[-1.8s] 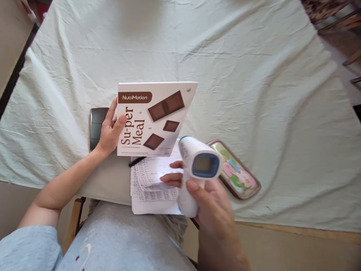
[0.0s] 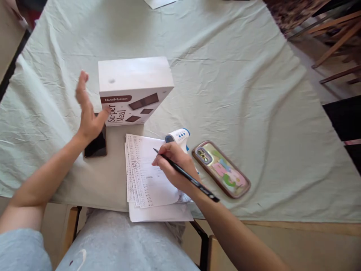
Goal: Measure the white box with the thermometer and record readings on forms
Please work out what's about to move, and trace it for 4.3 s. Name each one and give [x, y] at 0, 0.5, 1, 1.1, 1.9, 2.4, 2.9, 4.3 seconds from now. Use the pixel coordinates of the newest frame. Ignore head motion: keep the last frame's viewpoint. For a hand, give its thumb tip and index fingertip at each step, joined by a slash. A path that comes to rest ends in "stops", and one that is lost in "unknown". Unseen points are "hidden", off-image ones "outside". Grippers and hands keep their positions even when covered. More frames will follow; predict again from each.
black pen: [186, 175] [173, 150] [173, 142] [173, 143] [173, 143] [173, 144] [174, 144] [158, 174]
left hand: [111, 106]/[94, 76] [146, 169]/[149, 158] [145, 169]/[150, 159] [145, 169]/[150, 158] [145, 168]/[151, 158] [146, 168]/[150, 159] [145, 168]/[150, 159] [145, 169]/[145, 173]
right hand: [158, 156]/[159, 155] [141, 138]/[148, 142] [144, 135]/[152, 144] [144, 135]/[151, 144] [146, 135]/[153, 146] [146, 135]/[153, 145] [147, 135]/[154, 145] [164, 158]/[150, 156]

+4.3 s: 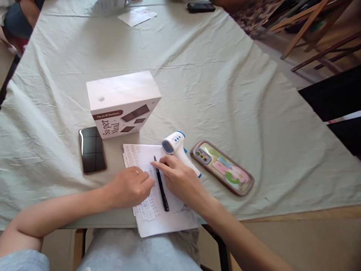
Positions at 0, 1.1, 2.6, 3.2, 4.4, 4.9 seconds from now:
white Super Meal box: [123, 105] [136, 142] [137, 142] [137, 142] [140, 103] [129, 96]
white and blue infrared thermometer: [179, 151] [180, 153] [152, 193] [152, 194] [180, 144] [180, 144]
black pen: [161, 184] [167, 185] [167, 185] [167, 185] [167, 185] [181, 174]
left hand: [148, 181]/[148, 186] [115, 138]/[111, 129] [109, 141]/[101, 120] [111, 142]/[104, 120] [122, 128]/[105, 98] unknown
right hand: [165, 166]/[151, 165] [180, 175]/[177, 163] [146, 207]/[143, 191] [145, 206]/[142, 193] [171, 173]/[160, 170] [178, 167]/[177, 170]

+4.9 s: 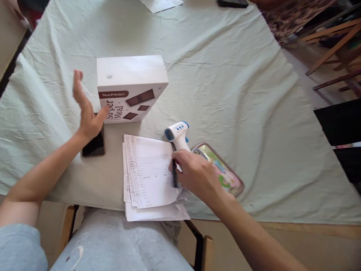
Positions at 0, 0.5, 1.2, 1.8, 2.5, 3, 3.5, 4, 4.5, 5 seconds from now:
white Super Meal box: [131, 89] [131, 89] [131, 89] [131, 89] [131, 89] [131, 89] [131, 89] [131, 89] [131, 95] [133, 129]
black pen: [174, 166] [172, 144] [165, 145] [166, 143] [166, 143] [169, 142] [157, 160] [156, 168] [154, 175] [154, 175]
right hand: [173, 161]/[171, 164] [142, 139]/[147, 144] [143, 141]/[150, 150] [144, 140]/[151, 149] [146, 139]/[153, 149] [147, 139]/[154, 149] [156, 148]/[146, 146] [162, 170]/[148, 169] [166, 177]/[154, 170] [177, 152]/[187, 140]

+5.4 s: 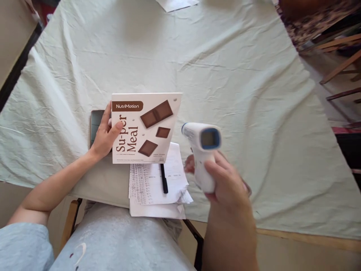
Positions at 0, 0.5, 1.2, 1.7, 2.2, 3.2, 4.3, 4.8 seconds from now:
white Super Meal box: [144, 127] [145, 126] [146, 126] [145, 125] [145, 127] [148, 77] stops
white and blue infrared thermometer: [202, 153] [148, 178] [148, 179] [147, 178] [202, 152] [191, 147] stops
black pen: [164, 176] [164, 176] [164, 176] [164, 176] [164, 176] [152, 169] [178, 146] [180, 147]
right hand: [196, 159]/[189, 153] [147, 188]/[140, 177] [145, 187]/[139, 177] [146, 189]/[140, 178] [189, 162]/[202, 153] [164, 157]/[158, 160] [151, 139]/[158, 149] [153, 139]/[160, 149]

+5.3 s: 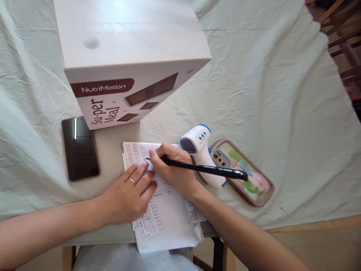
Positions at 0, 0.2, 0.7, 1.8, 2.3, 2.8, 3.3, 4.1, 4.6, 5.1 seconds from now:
white Super Meal box: [127, 64] [127, 64] [127, 64] hidden [136, 121] [138, 118] [142, 119] [137, 123] stops
white and blue infrared thermometer: [201, 153] [201, 153] [201, 153] [201, 153] [201, 153] [203, 151] [168, 232] [160, 228] [165, 235] [169, 236]
black pen: [197, 168] [198, 167] [199, 167] [171, 182] [172, 189] stops
right hand: [151, 151]/[163, 164] [152, 151]/[164, 163] [152, 149]/[166, 163] [180, 180]/[161, 172] [189, 182]/[178, 170] [196, 160]/[201, 152] [162, 252]/[140, 213] [153, 230]/[138, 212] [153, 238]/[137, 212] [156, 235]/[136, 208]

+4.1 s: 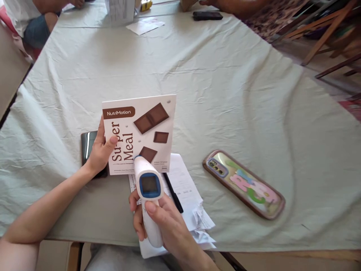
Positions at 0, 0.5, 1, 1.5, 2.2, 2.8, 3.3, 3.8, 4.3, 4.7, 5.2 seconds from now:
white Super Meal box: [139, 134] [138, 133] [138, 133] [139, 134] [138, 133] [131, 112] [130, 109] stops
white and blue infrared thermometer: [149, 197] [150, 196] [152, 196] [218, 160] [197, 149] [192, 146] stops
black pen: [173, 193] [173, 193] [173, 193] [173, 193] [173, 193] [170, 183] [259, 187] [193, 171] [190, 175] stops
left hand: [115, 137]/[111, 114] [116, 137]/[114, 114] [115, 137]/[114, 115] [115, 138]/[112, 113] [117, 139]/[116, 116] [114, 141]/[103, 108] [153, 195]/[164, 188] [156, 202]/[159, 186] stops
right hand: [145, 201]/[137, 198] [143, 201]/[136, 197] [146, 202]/[136, 194] [200, 162]/[217, 174] [187, 156]/[197, 150] [166, 178]/[164, 179] [204, 164]/[193, 159] [152, 159]/[159, 162] [153, 160]/[161, 170] [153, 161]/[162, 170] [155, 158]/[165, 169]

